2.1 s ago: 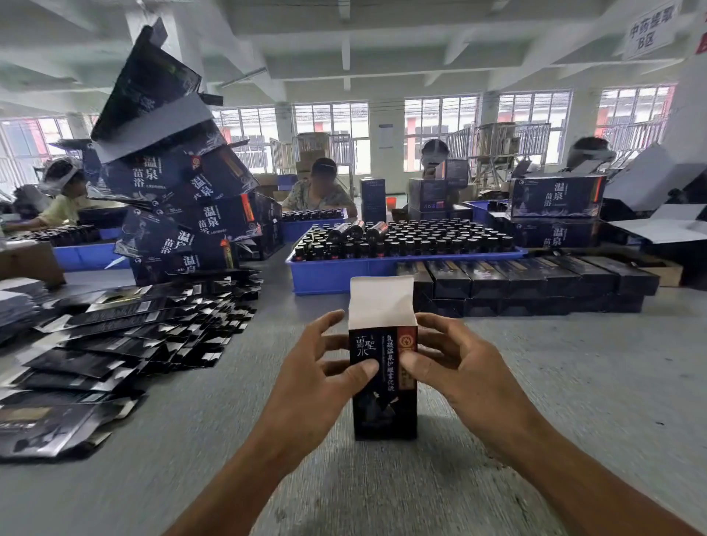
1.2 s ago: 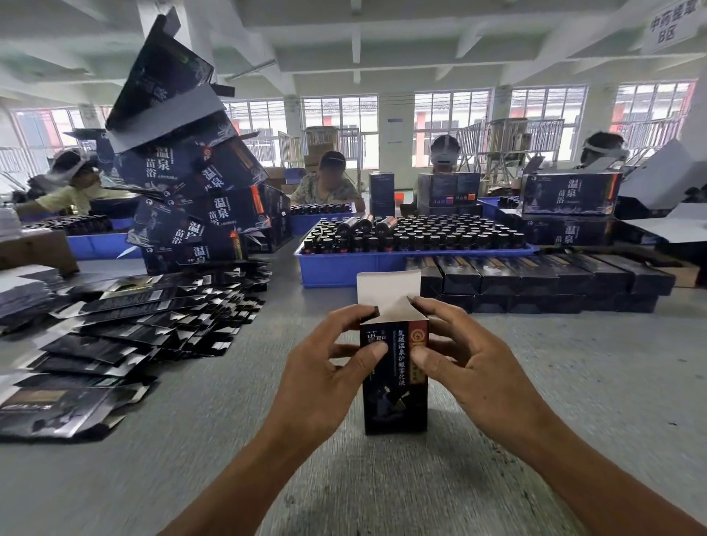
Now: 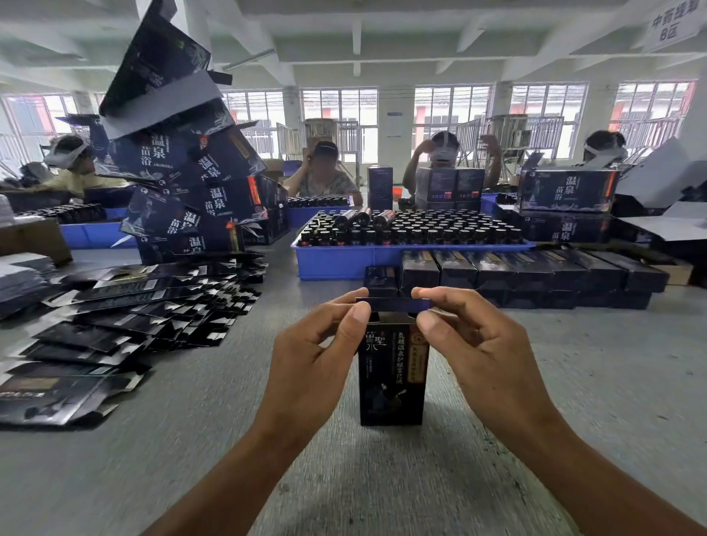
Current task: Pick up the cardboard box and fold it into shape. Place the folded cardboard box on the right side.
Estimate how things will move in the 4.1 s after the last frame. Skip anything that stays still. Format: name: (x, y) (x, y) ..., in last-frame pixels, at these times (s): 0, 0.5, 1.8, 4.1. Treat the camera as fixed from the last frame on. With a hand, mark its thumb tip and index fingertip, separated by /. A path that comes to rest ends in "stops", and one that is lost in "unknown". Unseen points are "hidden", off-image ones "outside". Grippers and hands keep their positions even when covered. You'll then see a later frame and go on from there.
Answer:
black printed cardboard box: (392, 368) (393, 368) (354, 353) (385, 269)
left hand: (361, 308)/(379, 298) (364, 319)/(368, 288) (330, 331)/(319, 321) unknown
right hand: (424, 321)/(417, 296) (423, 320)/(416, 298) (381, 405)/(359, 340) unknown

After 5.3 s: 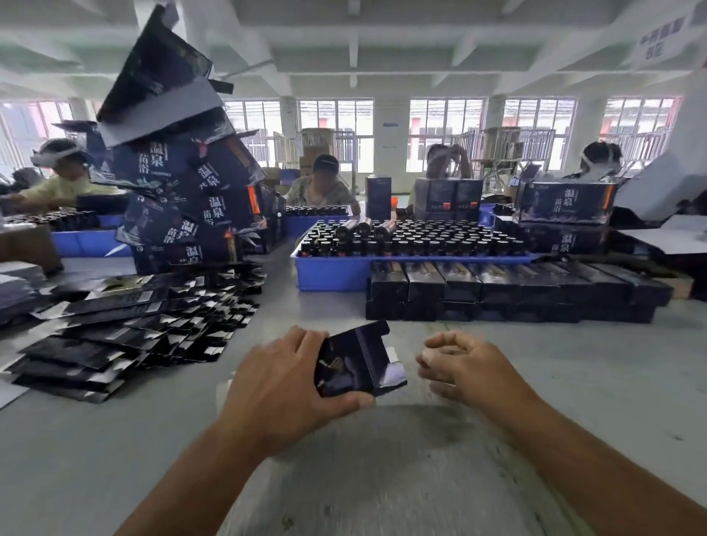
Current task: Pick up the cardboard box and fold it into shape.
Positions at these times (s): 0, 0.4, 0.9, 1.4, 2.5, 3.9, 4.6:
black printed cardboard box: (337, 365) (379, 380) (408, 377) (404, 367) (397, 366) (393, 357) (408, 367)
left hand: (373, 400)/(331, 334) (412, 421)/(374, 340) (425, 424)/(415, 332) (410, 414)/(420, 350) (386, 416)/(413, 358) (392, 400)/(402, 343) (420, 407)/(399, 316)
right hand: (422, 355)/(421, 347) (430, 385)/(407, 371) (435, 371)/(421, 344) (437, 362)/(435, 322) (434, 368)/(420, 335) (414, 392)/(415, 330) (425, 364)/(424, 352)

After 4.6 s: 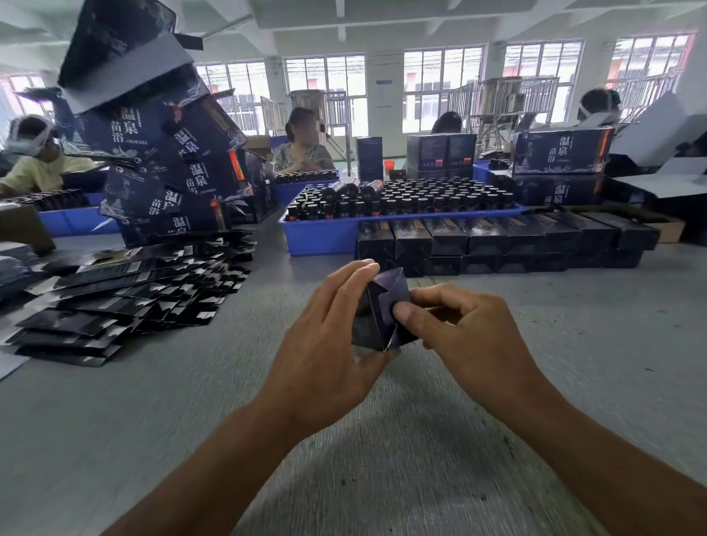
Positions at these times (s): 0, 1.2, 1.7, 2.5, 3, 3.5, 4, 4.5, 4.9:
black printed cardboard box: (378, 309) (365, 304) (363, 301) (383, 332) stops
left hand: (396, 350)/(373, 264) (382, 357)/(405, 276) (344, 278)/(339, 260) (366, 302)/(355, 268) (361, 297)/(369, 280) (359, 300)/(362, 280) (359, 286)/(359, 276) (353, 291)/(367, 271) (366, 309)/(367, 275)
right hand: (398, 307)/(396, 296) (383, 322)/(407, 259) (390, 363)/(391, 318) (410, 307)/(417, 264) (421, 285)/(400, 265) (423, 286)/(412, 254) (422, 288)/(415, 260) (422, 290)/(407, 270) (417, 291)/(406, 275)

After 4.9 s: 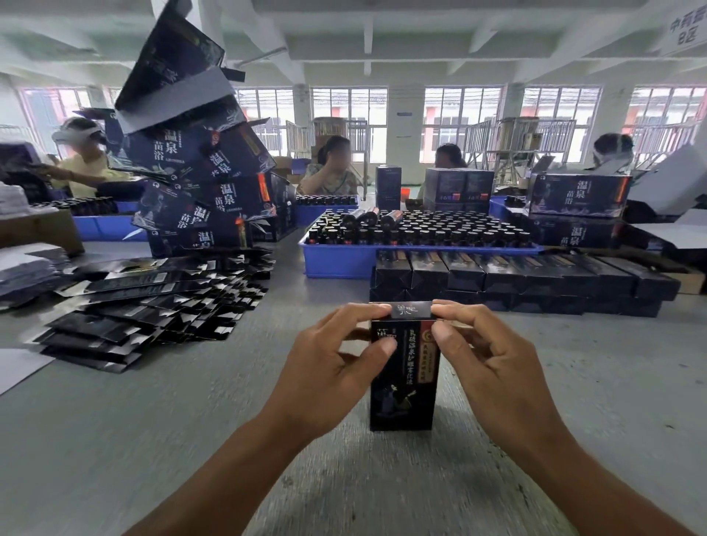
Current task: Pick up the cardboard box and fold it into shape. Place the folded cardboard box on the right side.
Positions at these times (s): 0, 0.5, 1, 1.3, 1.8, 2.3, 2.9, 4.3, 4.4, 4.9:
black printed cardboard box: (402, 370) (387, 353) (343, 358) (340, 313) (352, 284) stops
black printed cardboard box: hidden hidden hidden hidden hidden (105, 326) hidden hidden (249, 373) (370, 395)
left hand: (388, 342)/(390, 308) (375, 350)/(352, 279) (285, 344)/(270, 331) (291, 348)/(283, 337) (292, 350)/(283, 348) unknown
right hand: (438, 328)/(429, 312) (401, 376)/(419, 302) (368, 378)/(355, 342) (351, 326)/(346, 301) (344, 304)/(348, 275) unknown

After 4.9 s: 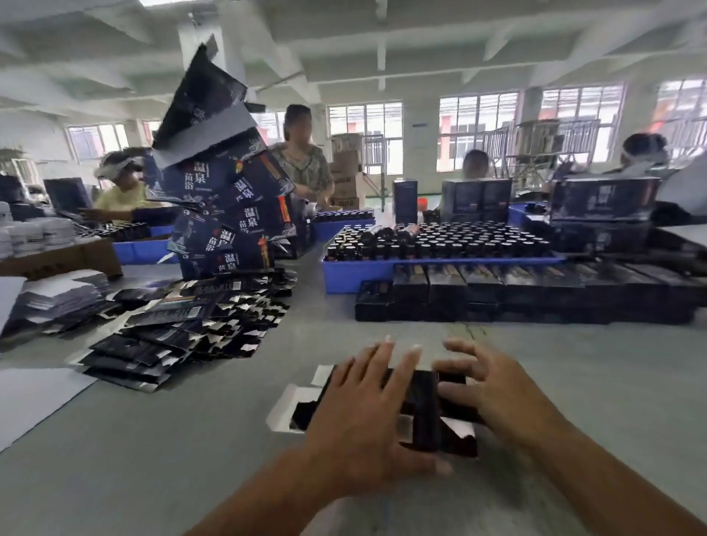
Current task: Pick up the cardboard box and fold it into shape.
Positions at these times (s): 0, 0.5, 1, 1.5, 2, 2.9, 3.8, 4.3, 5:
black printed cardboard box: (387, 409) (385, 379) (392, 381) (394, 372) (387, 369) (379, 370) (385, 361) (383, 363) (397, 376)
left hand: (454, 475)/(421, 345) (416, 446)/(377, 317) (409, 444)/(385, 336) (413, 413)/(409, 341) (406, 412)/(401, 345) (386, 409)/(399, 354) (390, 403)/(397, 355) (396, 399)/(397, 352) (415, 414)/(389, 330)
right hand: (438, 393)/(438, 348) (435, 360)/(437, 349) (433, 385)/(419, 359) (427, 370)/(425, 325) (423, 367)/(427, 320) (407, 381)/(405, 338) (419, 386)/(419, 329) (415, 388)/(409, 333) (414, 378)/(412, 364)

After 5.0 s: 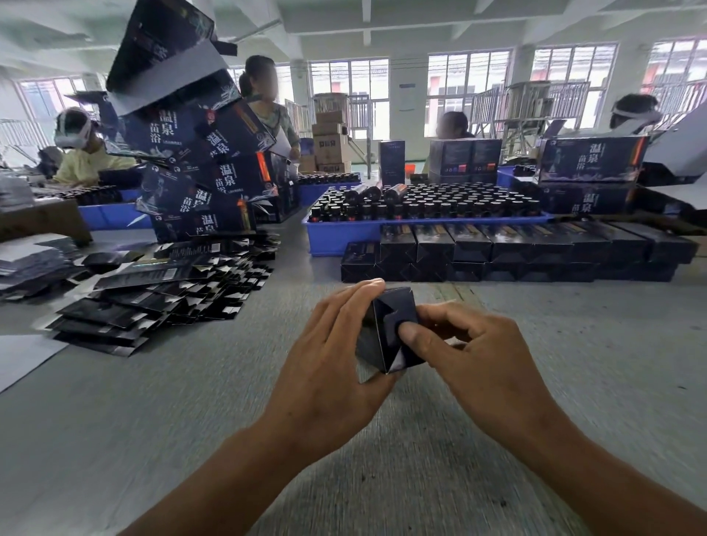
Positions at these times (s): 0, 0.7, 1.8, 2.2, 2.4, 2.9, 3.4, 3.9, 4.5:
black printed cardboard box: (387, 329) (387, 329) (386, 351) (393, 350) stops
left hand: (405, 367)/(379, 283) (404, 364)/(386, 279) (380, 331)/(369, 293) (373, 322)/(359, 277) (373, 325)/(372, 284) (364, 312)/(377, 292) (370, 307)/(376, 287) (362, 307)/(364, 270) (365, 312)/(373, 290)
right hand: (405, 329)/(403, 315) (391, 335)/(397, 299) (419, 332)/(416, 290) (418, 325)/(424, 274) (419, 315)/(408, 274) (426, 310)/(431, 282) (432, 306)/(419, 271) (438, 302)/(419, 276) (430, 308)/(413, 285)

